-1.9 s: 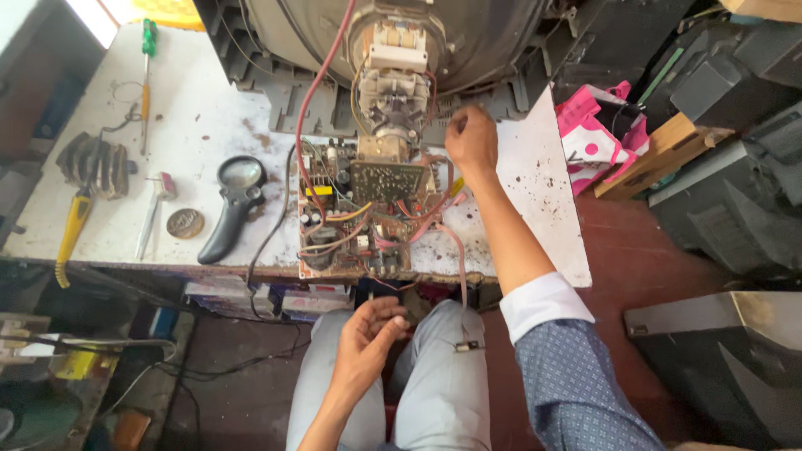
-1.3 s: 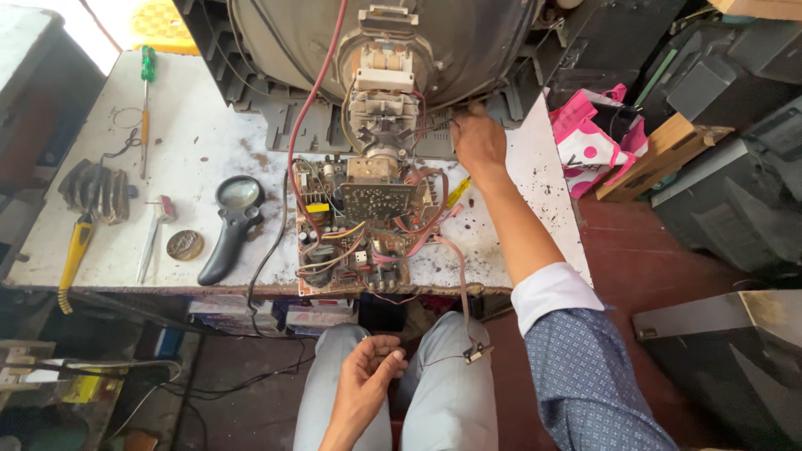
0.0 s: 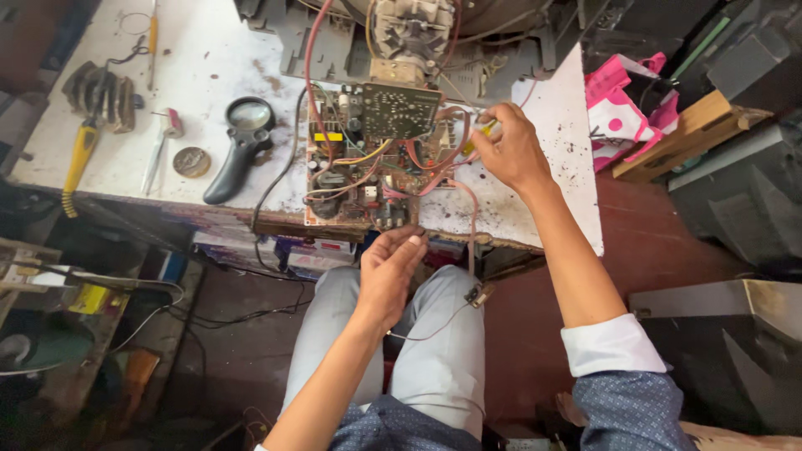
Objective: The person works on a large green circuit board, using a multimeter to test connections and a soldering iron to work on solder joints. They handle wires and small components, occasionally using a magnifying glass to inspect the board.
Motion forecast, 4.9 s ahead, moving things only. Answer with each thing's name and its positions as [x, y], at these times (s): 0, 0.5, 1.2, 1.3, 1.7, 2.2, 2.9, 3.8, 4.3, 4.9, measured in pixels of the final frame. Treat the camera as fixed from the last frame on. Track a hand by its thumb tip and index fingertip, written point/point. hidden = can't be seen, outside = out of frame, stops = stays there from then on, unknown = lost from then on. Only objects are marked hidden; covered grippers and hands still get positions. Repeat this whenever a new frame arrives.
large brown TV circuit board: [372, 163] [369, 160] [346, 132] [346, 128] [343, 129] [351, 131] stops
small green AV socket board: [479, 296] [479, 296] [479, 296] [479, 296] [479, 296] [474, 247] [478, 234] [533, 245] [561, 168] [561, 168]
thin wire with white connector: [390, 333] [390, 333] [406, 271] [409, 263] [416, 234] hidden hidden [422, 245] hidden hidden
long pinkish speaker wire: [523, 100] [498, 98] [511, 87] [512, 87] [490, 94] [466, 101] [463, 108] [461, 112] [448, 109] [451, 110]
left hand: [415, 241]/[416, 227] [419, 238]/[423, 221] [435, 210]/[433, 181] [439, 203]/[434, 173] [448, 208]/[442, 161] [458, 195]/[460, 174] [482, 196]/[487, 157] [510, 207]/[520, 202] [475, 215]/[478, 206] [461, 197]/[427, 155]
right hand: [477, 132]/[487, 113] [447, 162]/[460, 130] [428, 107]/[427, 97] [424, 98]/[423, 88] [470, 86]/[472, 77] [470, 109]/[482, 98] [472, 109]/[474, 107] [467, 124]/[468, 127] [445, 122]/[443, 127] [437, 116]/[436, 119]

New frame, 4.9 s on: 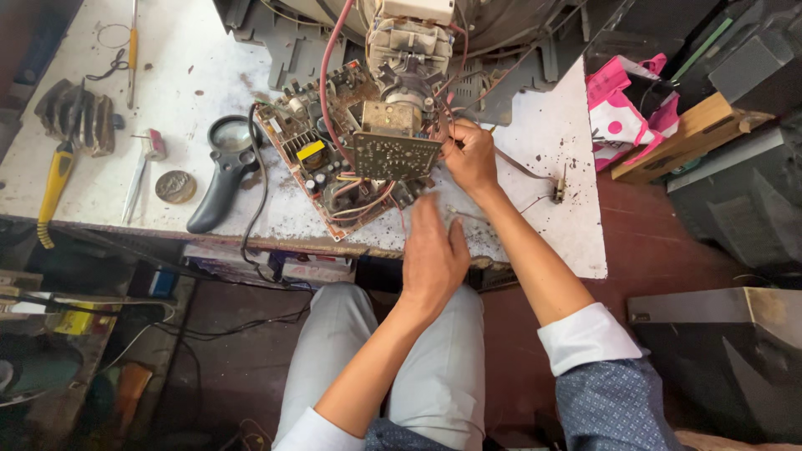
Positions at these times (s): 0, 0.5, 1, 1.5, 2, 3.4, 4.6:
left hand: [459, 221]/[422, 180] [450, 204]/[412, 164] [466, 205]/[420, 159] [472, 212]/[454, 189] [473, 215]/[458, 203] [477, 211]/[433, 167] [480, 219]/[431, 168]
right hand: [433, 132]/[433, 134] [436, 135]/[434, 137] [444, 133]/[443, 130] [449, 128]/[464, 130] [452, 153]/[456, 152] [449, 139]/[459, 118] [449, 149]/[454, 133]

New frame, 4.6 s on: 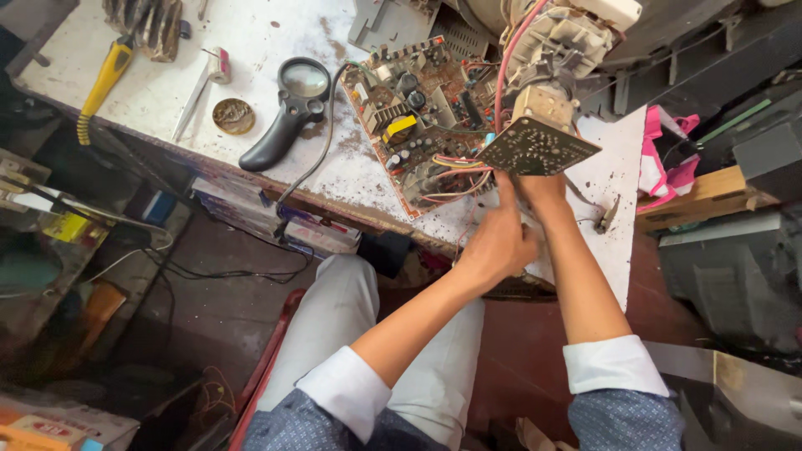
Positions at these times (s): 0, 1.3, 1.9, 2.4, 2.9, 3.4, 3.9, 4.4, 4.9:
thin wire with white connector: hidden [514, 203] [533, 267] [530, 264] [528, 263] [536, 255] stops
left hand: [527, 232]/[490, 170] [481, 266]/[487, 258] [503, 246]/[513, 247] [507, 249]/[517, 250] [504, 250]/[504, 252] [482, 254]/[486, 258] [510, 301]/[526, 270] [116, 318]/[164, 335] outside
right hand: [502, 155]/[509, 140] [511, 206]/[512, 197] [538, 273]/[544, 266] [534, 273]/[541, 266] [529, 268]/[534, 260] [577, 268]/[584, 260] unknown

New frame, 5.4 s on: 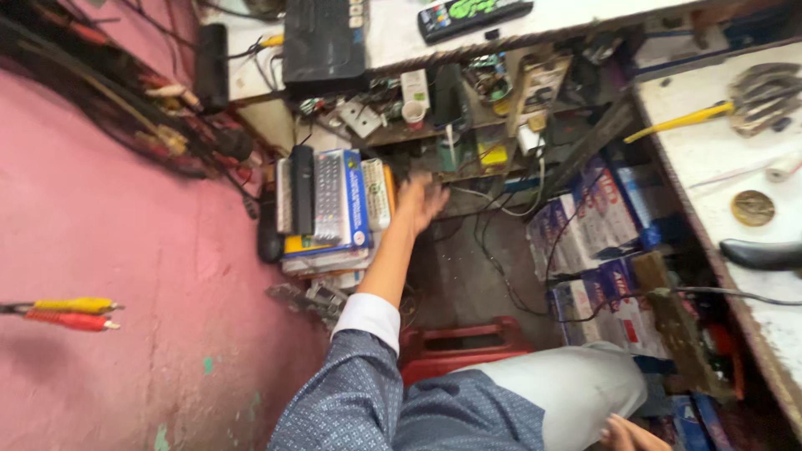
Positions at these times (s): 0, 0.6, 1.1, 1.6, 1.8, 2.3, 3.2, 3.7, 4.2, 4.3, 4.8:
black RCA cable with red, yellow and white plugs: hidden [425, 248] [434, 265] outside outside outside outside outside outside outside outside
left hand: [434, 165]/[434, 165] [426, 223]/[445, 251] [369, 155]/[367, 149] [404, 172]/[407, 176] [440, 200]/[442, 203] [469, 224]/[468, 225] outside outside outside outside outside
right hand: [613, 419]/[614, 412] [455, 308]/[489, 253] [512, 396]/[497, 383] outside outside outside outside outside outside outside outside

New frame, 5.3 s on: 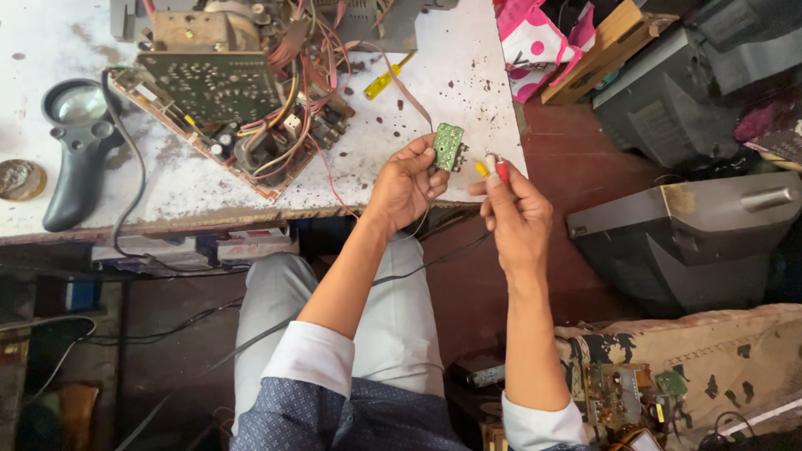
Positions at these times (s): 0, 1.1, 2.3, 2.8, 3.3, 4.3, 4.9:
black RCA cable with red, yellow and white plugs: [495, 182] [478, 184] [482, 186] [479, 182] [479, 180] [476, 178] [487, 185]
left hand: [431, 151]/[446, 137] [449, 156]/[454, 145] [445, 152]/[449, 145] stops
right hand: [493, 179]/[491, 158] [461, 186]/[466, 181] [489, 178]/[490, 170] [481, 175]/[473, 167] [477, 170]/[478, 168] [473, 166]/[476, 171] [493, 169]/[494, 176]

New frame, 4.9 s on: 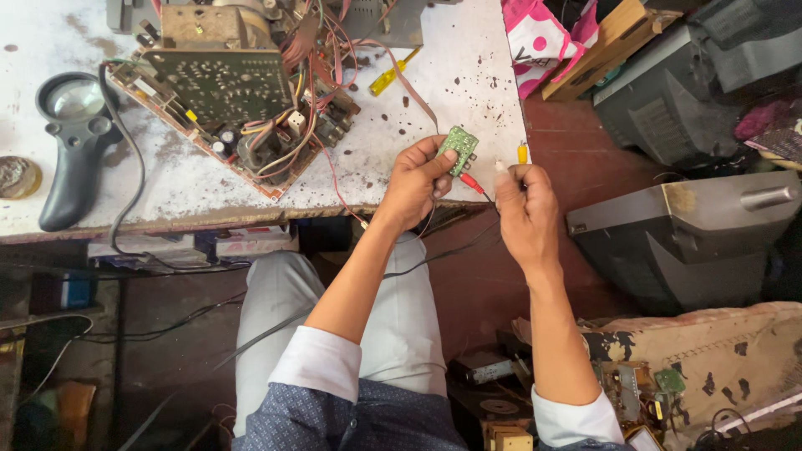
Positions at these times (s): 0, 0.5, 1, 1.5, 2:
right hand: [502, 175]/[502, 181] [499, 173]/[495, 173] [494, 174]/[490, 174] [489, 172]/[487, 170] [489, 171]/[485, 169]

